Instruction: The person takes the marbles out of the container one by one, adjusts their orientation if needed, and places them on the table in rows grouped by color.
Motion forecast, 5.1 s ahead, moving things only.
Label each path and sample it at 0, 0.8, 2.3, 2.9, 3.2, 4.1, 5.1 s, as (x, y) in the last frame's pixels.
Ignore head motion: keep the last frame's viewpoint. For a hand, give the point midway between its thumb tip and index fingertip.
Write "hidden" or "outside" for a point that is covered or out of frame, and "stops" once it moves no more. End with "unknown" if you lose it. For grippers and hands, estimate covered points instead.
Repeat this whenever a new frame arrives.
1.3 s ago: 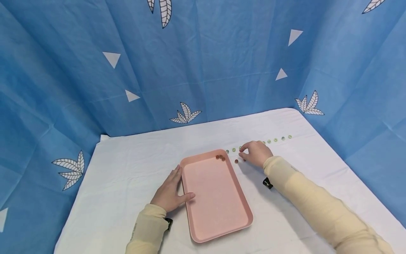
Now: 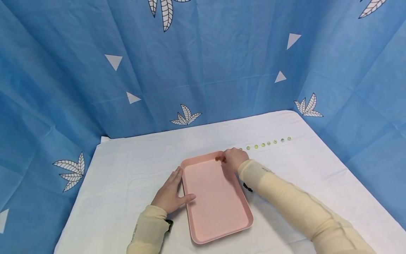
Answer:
brown glass marble: (217, 159) (217, 159) (259, 153) (257, 157) stops
right hand: (220, 162) (220, 162) (257, 152) (255, 158) (254, 159) (254, 151) (223, 159)

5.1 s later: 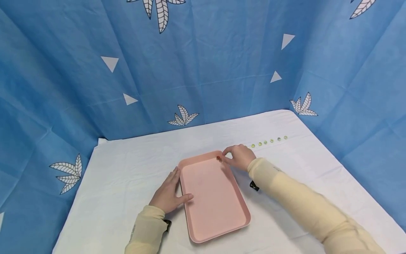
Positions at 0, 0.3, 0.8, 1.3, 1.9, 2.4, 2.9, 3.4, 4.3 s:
brown glass marble: (221, 160) (221, 160) (221, 160) (222, 161) (223, 161) (232, 151) (255, 147) (263, 152) (263, 155)
right hand: (220, 158) (218, 160) (217, 162) (218, 163) (218, 163) (230, 152) (252, 149) (261, 153) (260, 156)

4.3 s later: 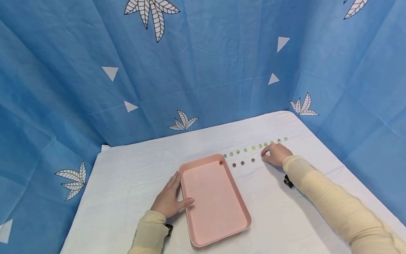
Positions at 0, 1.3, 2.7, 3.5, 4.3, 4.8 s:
brown glass marble: (221, 163) (221, 163) (221, 162) (231, 152) (267, 152) (269, 153)
right hand: (260, 158) (222, 158) (218, 165) (228, 152) (265, 152) (267, 153)

